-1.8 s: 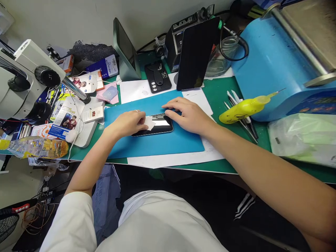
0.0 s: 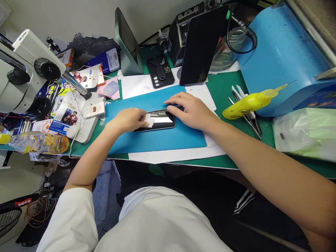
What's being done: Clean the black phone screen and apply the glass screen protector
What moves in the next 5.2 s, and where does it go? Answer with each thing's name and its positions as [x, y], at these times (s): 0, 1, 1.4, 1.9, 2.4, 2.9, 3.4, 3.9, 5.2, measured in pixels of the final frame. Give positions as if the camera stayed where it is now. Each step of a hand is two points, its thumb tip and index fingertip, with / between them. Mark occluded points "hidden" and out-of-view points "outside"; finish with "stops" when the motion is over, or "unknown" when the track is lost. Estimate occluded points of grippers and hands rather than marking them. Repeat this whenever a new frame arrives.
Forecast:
white cleaning wipe: [149, 120] [148, 118] [149, 121] [148, 118] [149, 120] [149, 119] [149, 117] [135, 111] hidden
left hand: [147, 124]/[139, 124] [148, 123]/[138, 117] [148, 126]/[139, 121] [147, 123]/[138, 117] [149, 127]/[139, 120] [147, 125]/[140, 118] [148, 123]/[139, 115] [136, 114]/[128, 114] [137, 136]/[138, 113]
right hand: [168, 107]/[161, 105] [168, 108]/[161, 105] [167, 107]/[161, 105] [167, 108]/[161, 106] [167, 108]/[161, 105] [167, 108]/[161, 106] [168, 107]/[162, 104] [167, 107]/[161, 105] [135, 118]/[130, 120]

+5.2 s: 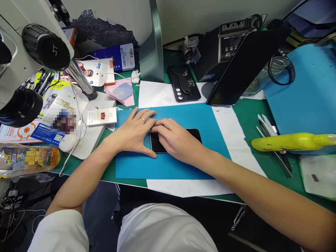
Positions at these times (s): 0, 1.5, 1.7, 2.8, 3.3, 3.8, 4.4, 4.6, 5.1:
glass screen protector: [176, 140] [178, 141] [177, 140] [179, 141] [178, 141] [178, 138] [185, 121] [187, 113] [187, 113]
left hand: [158, 157]/[159, 127] [158, 157]/[159, 123] [157, 156]/[160, 123] [158, 155]/[161, 121] [158, 156]/[161, 122] [162, 151]/[160, 126] [161, 122]/[161, 125] [159, 117]/[161, 114] [148, 116]/[148, 112]
right hand: [159, 134]/[149, 135] [152, 131]/[153, 134] [152, 133]/[152, 134] [145, 134]/[150, 132] [146, 133]/[154, 134] [147, 129]/[153, 135] [212, 103]/[183, 104] [246, 113]/[218, 93] [230, 115]/[224, 98]

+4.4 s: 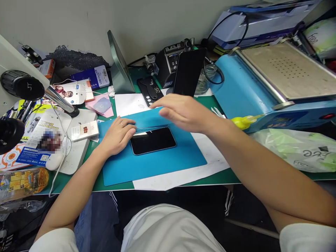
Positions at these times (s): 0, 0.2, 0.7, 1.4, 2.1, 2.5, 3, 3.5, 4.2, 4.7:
white cleaning wipe: hidden hidden [127, 130] [144, 137] [156, 147] [159, 146] [159, 143] [159, 136] [148, 136] [150, 140]
left hand: [135, 130]/[138, 131] [132, 125]/[137, 122] [125, 125]/[126, 122] [144, 138]/[138, 139] [155, 147]/[154, 146] [155, 145]/[150, 146] [154, 142]/[149, 147] [152, 140]/[149, 142] [138, 133]/[140, 126] [140, 137]/[146, 140]
right hand: [158, 112]/[148, 112] [185, 115]/[170, 101] [183, 116]/[177, 104] [175, 122]/[168, 118] [159, 149]/[159, 149] [161, 153]/[168, 153] [164, 144]/[158, 148] [165, 140]/[168, 137] [156, 147]/[150, 142] [155, 161]/[146, 146]

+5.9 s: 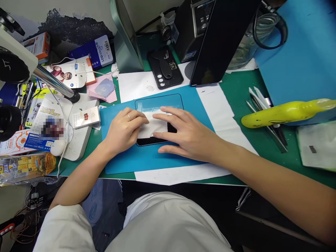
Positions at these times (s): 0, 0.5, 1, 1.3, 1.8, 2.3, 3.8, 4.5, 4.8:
white cleaning wipe: [151, 127] [155, 132] [153, 131] [146, 135] [177, 134] [154, 135] [184, 130] [149, 147] [154, 136]
left hand: [138, 121]/[148, 124] [143, 130]/[148, 137] [160, 157]/[163, 123] [153, 157]/[156, 126] [187, 162]/[189, 125] [161, 156]/[162, 125] [206, 158]/[186, 117] [166, 167]/[152, 134] [177, 157]/[155, 124]
right hand: [159, 151]/[154, 137] [163, 155]/[157, 143] [208, 111]/[176, 101] [213, 112]/[175, 102] [231, 103]/[182, 94] [226, 100]/[180, 92] [208, 96]/[186, 98] [184, 114]/[174, 116] [182, 115]/[175, 118]

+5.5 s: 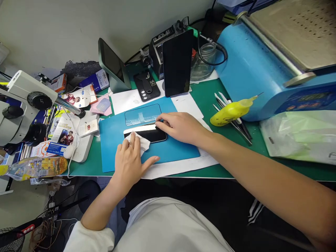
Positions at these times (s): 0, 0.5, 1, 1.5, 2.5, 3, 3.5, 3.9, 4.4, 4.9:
white cleaning wipe: [139, 143] [134, 138] [128, 138] [151, 133] [130, 150] [129, 142] [131, 145] [134, 139] [132, 142] [132, 137]
left hand: [159, 157]/[139, 136] [150, 145]/[132, 127] [137, 145]/[127, 129] [174, 147]/[153, 123] [139, 158]/[129, 142] [140, 149]/[128, 133] [137, 147]/[130, 135] [146, 152]/[137, 129] [141, 154]/[133, 134] [141, 152]/[135, 134]
right hand: [157, 123]/[157, 125] [157, 122]/[157, 125] [158, 120]/[158, 125] [160, 118]/[155, 118] [159, 120]/[154, 119] stops

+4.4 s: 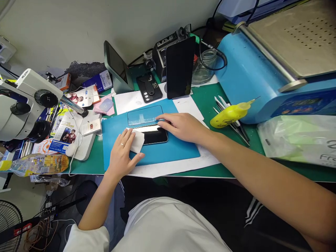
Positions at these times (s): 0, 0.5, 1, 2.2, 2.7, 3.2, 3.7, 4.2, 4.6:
white cleaning wipe: [134, 141] [134, 137] [134, 135] [131, 141] [146, 132] [160, 141] [134, 146] [132, 135] [146, 132]
left hand: [143, 153]/[136, 133] [143, 151]/[138, 134] [145, 149]/[138, 131] [139, 152]/[136, 139] [164, 142]/[151, 128] [177, 161]/[165, 140] [137, 157]/[138, 143] [140, 147]/[135, 131] [165, 149]/[151, 127]
right hand: [159, 122]/[155, 120] [158, 123]/[155, 121] [159, 124]/[155, 121] [159, 123]/[156, 121] [165, 120]/[156, 117] stops

